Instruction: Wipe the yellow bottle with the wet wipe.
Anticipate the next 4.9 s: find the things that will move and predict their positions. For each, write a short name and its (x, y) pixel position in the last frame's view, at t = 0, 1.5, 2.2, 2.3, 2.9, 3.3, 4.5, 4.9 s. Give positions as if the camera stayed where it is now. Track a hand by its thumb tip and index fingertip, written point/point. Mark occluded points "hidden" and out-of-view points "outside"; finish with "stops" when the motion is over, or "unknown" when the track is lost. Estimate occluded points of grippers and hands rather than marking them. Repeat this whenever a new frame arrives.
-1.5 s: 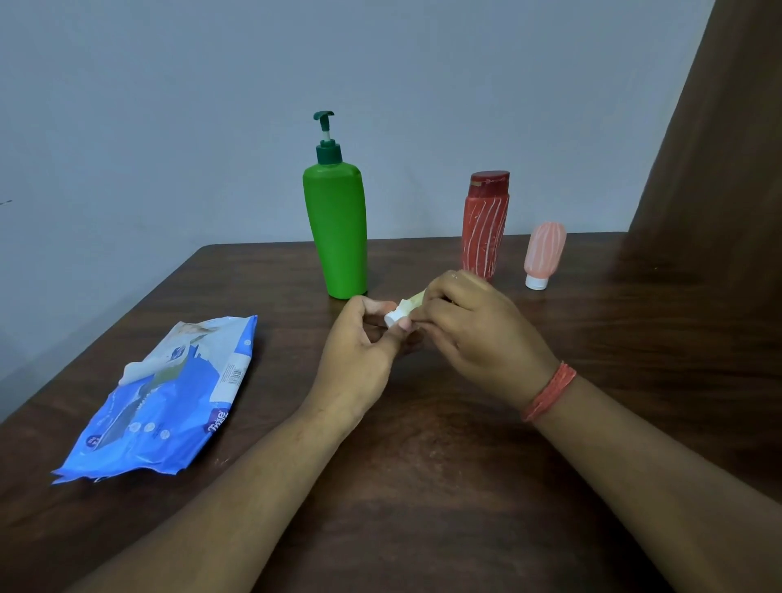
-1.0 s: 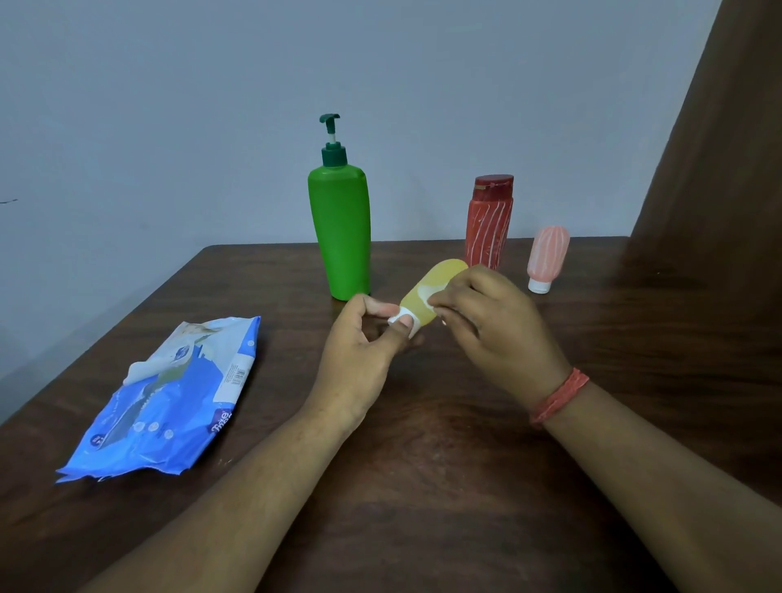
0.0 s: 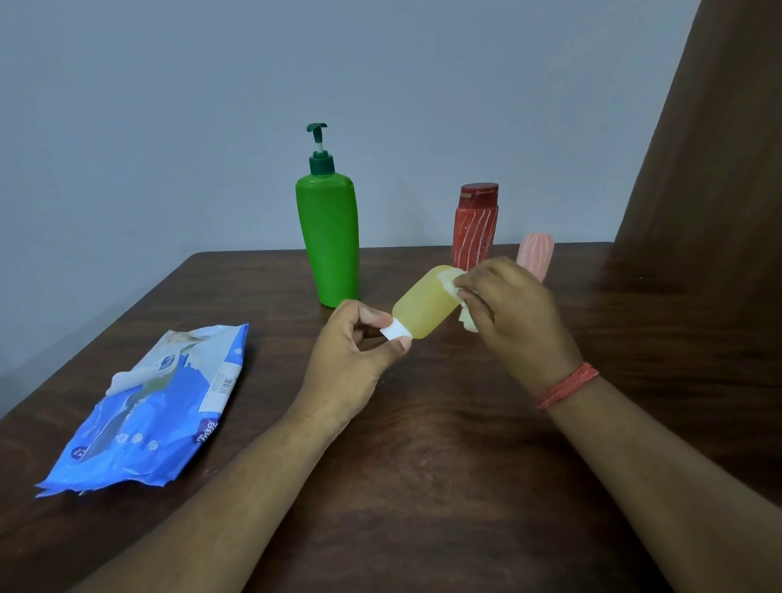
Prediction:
small yellow bottle with white cap: (425, 303) (425, 305) (429, 317) (416, 300) (418, 301) (417, 295) (412, 290) (385, 279)
crumpled white wet wipe: (458, 293) (473, 320) (473, 306) (479, 302) (444, 330) (446, 319) (436, 341) (454, 317)
left hand: (405, 341)/(387, 326) (396, 333)/(392, 320) (393, 325)/(388, 311) (375, 318)/(373, 310) (403, 336)/(397, 336) (395, 331)/(396, 337) (409, 335)/(387, 323) (384, 327)/(362, 321)
right hand: (469, 296)/(460, 283) (475, 292)/(466, 284) (472, 282)/(464, 275) (478, 278)/(471, 267) (437, 299)/(440, 293) (442, 292)/(444, 288) (432, 310)/(431, 306) (453, 299)/(453, 293)

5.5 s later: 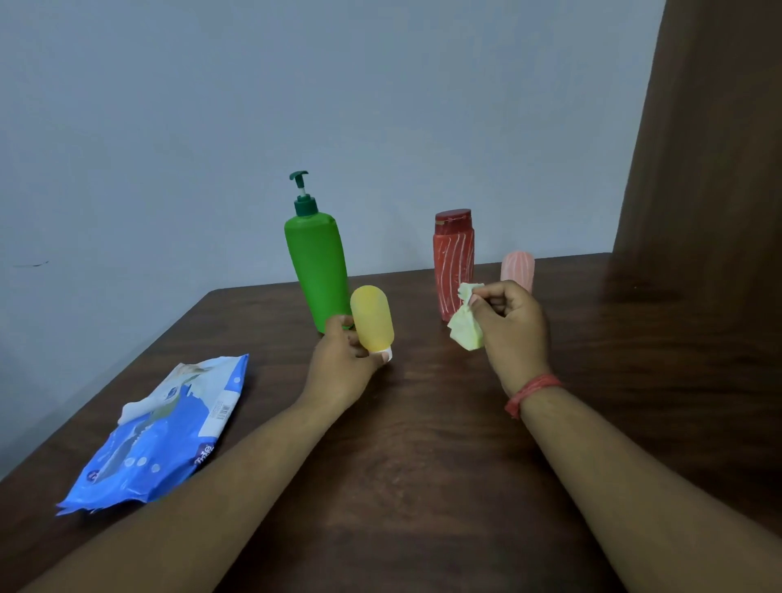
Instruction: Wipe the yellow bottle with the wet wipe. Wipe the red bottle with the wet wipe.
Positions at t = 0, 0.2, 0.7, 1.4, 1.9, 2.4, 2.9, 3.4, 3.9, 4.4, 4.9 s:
small yellow bottle with white cap: (373, 320) (395, 305) (392, 293) stops
red bottle with dark red cap: (455, 264) (455, 264) (455, 264) (455, 264) (453, 263) (452, 273) (356, 323) (360, 323) (347, 320) (369, 324) (382, 329)
crumpled white wet wipe: (466, 320) (479, 311) (483, 308) (503, 304) (513, 301) (510, 301) (384, 353) (390, 341) (375, 372) (391, 344) (406, 313)
left hand: (390, 353)/(358, 321) (406, 334)/(376, 308) (401, 318)/(377, 303) (461, 327)/(421, 296) (464, 316)/(436, 290) (465, 317)/(448, 300) (373, 378)/(376, 358) (372, 376)/(377, 357) (364, 369)/(372, 355) (382, 383)/(381, 357) (384, 393)/(387, 358)
right hand: (475, 298)/(472, 295) (492, 291)/(491, 287) (497, 283)/(499, 279) (521, 284)/(522, 279) (532, 284)/(535, 278) (527, 282)/(530, 276) (391, 355)/(391, 352) (400, 352)/(393, 335) (384, 380)/(380, 371) (400, 352)/(398, 343) (413, 327)/(415, 317)

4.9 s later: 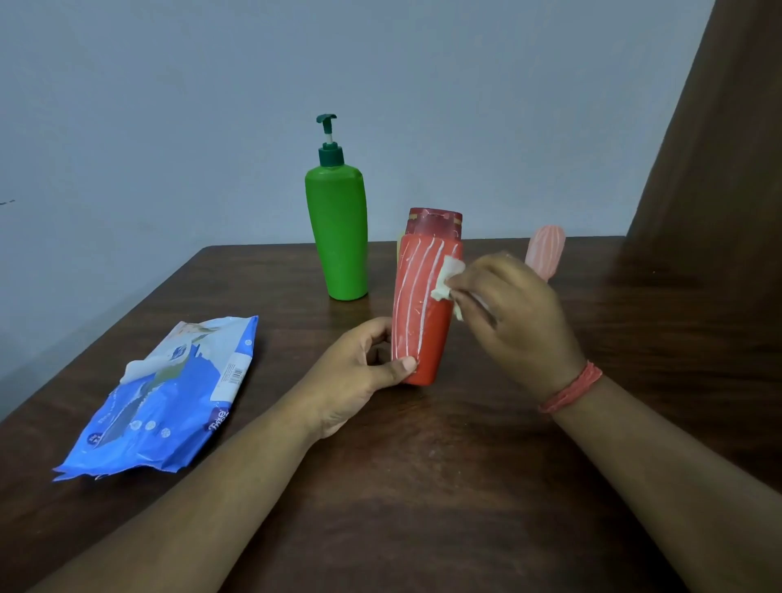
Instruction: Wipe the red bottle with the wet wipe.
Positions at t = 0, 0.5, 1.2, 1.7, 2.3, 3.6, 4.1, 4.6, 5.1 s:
red bottle with dark red cap: (425, 296) (439, 307) (433, 306) (429, 305) (404, 290) (408, 289) (415, 283) (456, 269) (452, 282)
crumpled white wet wipe: (447, 280) (474, 255) (442, 295) (435, 303) (418, 336) (418, 317) (428, 311) (392, 324) (404, 309)
left hand: (419, 363)/(418, 328) (428, 371)/(423, 329) (424, 367)/(419, 332) (425, 364)/(420, 338) (409, 345)/(409, 326) (410, 346)/(409, 328) (421, 357)/(412, 317) (423, 358)/(419, 315) (414, 352)/(404, 303)
right hand: (456, 295)/(457, 285) (483, 269)/(482, 260) (455, 307)/(452, 296) (447, 316)/(446, 307) (429, 348)/(424, 342) (426, 333)/(420, 317) (431, 320)/(428, 302) (411, 339)/(402, 324) (424, 325)/(412, 309)

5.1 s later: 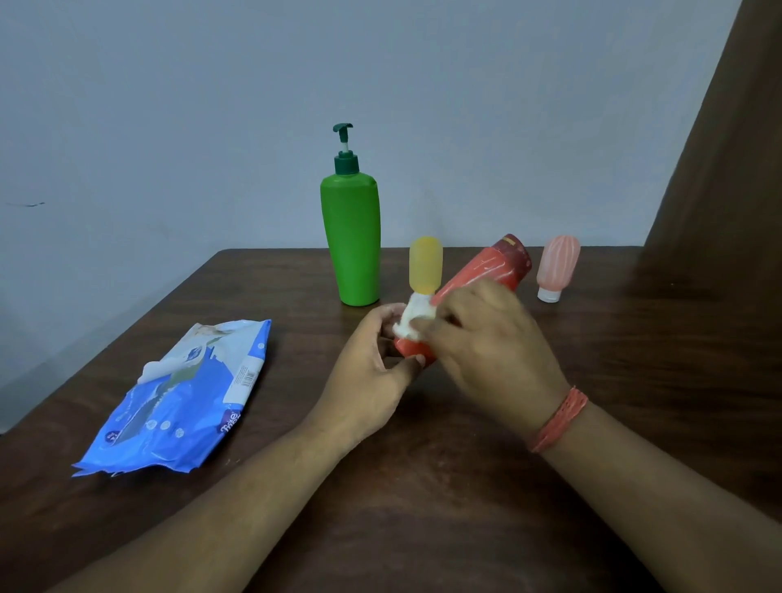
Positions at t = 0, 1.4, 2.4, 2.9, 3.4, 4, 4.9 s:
red bottle with dark red cap: (464, 291) (448, 294) (448, 315) (455, 317) (456, 320) (454, 316) (442, 298)
crumpled white wet wipe: (415, 317) (462, 284) (444, 286) (461, 258) (445, 270) (439, 290) (446, 275)
left hand: (425, 359)/(416, 311) (405, 342)/(389, 308) (451, 397)/(436, 332) (451, 395)/(442, 334) (445, 393)/(444, 341) (447, 385)/(442, 339) (434, 375)/(426, 332)
right hand: (435, 333)/(423, 317) (477, 299)/(472, 282) (463, 297)/(457, 285) (480, 275)/(473, 260) (471, 283)/(464, 273) (458, 301)/(460, 301) (467, 291)/(464, 279)

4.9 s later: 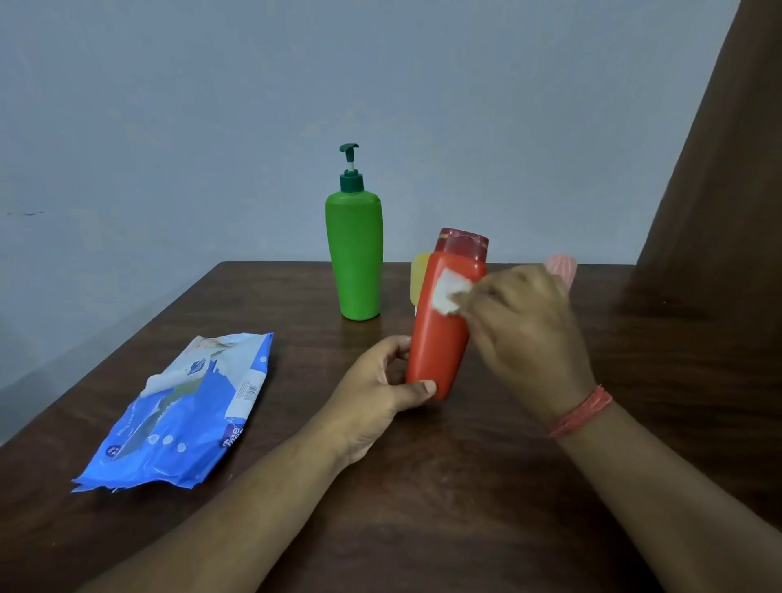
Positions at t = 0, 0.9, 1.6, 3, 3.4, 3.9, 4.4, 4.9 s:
red bottle with dark red cap: (445, 314) (400, 289) (445, 323) (433, 336) (432, 336) stops
crumpled white wet wipe: (450, 292) (417, 354) (498, 290) (422, 286) (432, 298) (477, 275) (465, 279) (460, 279)
left hand: (438, 391)/(429, 348) (416, 373)/(405, 334) (434, 396)/(427, 347) (448, 357)/(434, 326) (445, 358)/(430, 324) (439, 359)/(426, 328) (434, 360)/(418, 334) (433, 358)/(418, 333)
right hand: (470, 308)/(467, 296) (430, 366)/(423, 358) (495, 284)/(501, 269) (449, 294)/(439, 287) (457, 301)/(450, 297) (490, 279)/(481, 272) (487, 288)/(475, 280) (486, 289)/(473, 284)

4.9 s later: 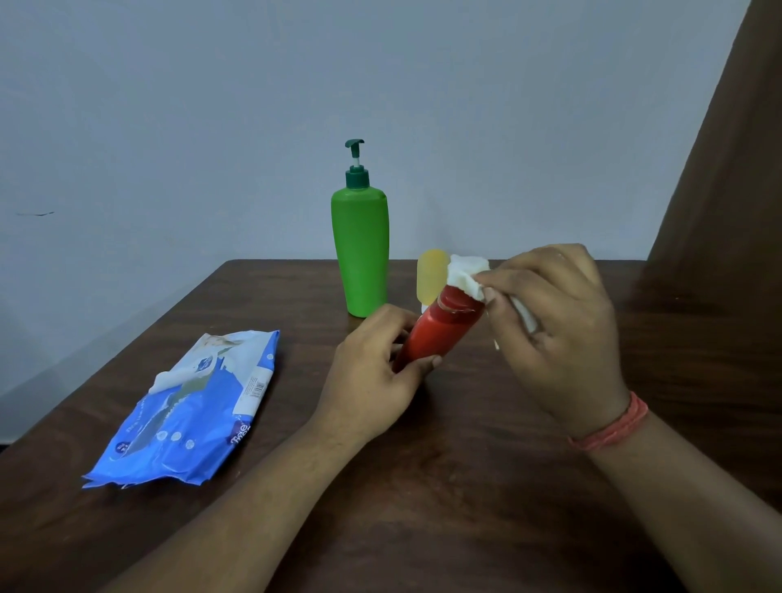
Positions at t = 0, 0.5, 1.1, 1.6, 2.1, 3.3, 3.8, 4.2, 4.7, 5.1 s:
red bottle with dark red cap: (437, 328) (437, 326) (422, 328) (410, 330) (426, 342) (431, 346) (418, 343) (419, 339) (417, 346) (421, 349)
crumpled white wet wipe: (468, 275) (467, 272) (470, 313) (444, 327) (423, 305) (463, 295) (444, 325) (443, 299) (435, 321) (441, 310)
left hand: (441, 356)/(425, 330) (438, 356)/(422, 327) (426, 352)/(414, 311) (418, 334)/(413, 294) (451, 367)/(439, 297) (446, 355)/(434, 306) (432, 348)/(428, 297) (420, 331)/(423, 305) (399, 330)/(411, 311) (404, 328)/(415, 311)
right hand: (494, 284)/(481, 279) (497, 280)/(482, 274) (472, 296)/(450, 291) (443, 320)/(431, 307) (443, 311)/(437, 306) (464, 298)/(458, 290) (455, 324)/(449, 323) (453, 310)/(449, 303) (450, 333)/(439, 320) (455, 324)/(445, 310)

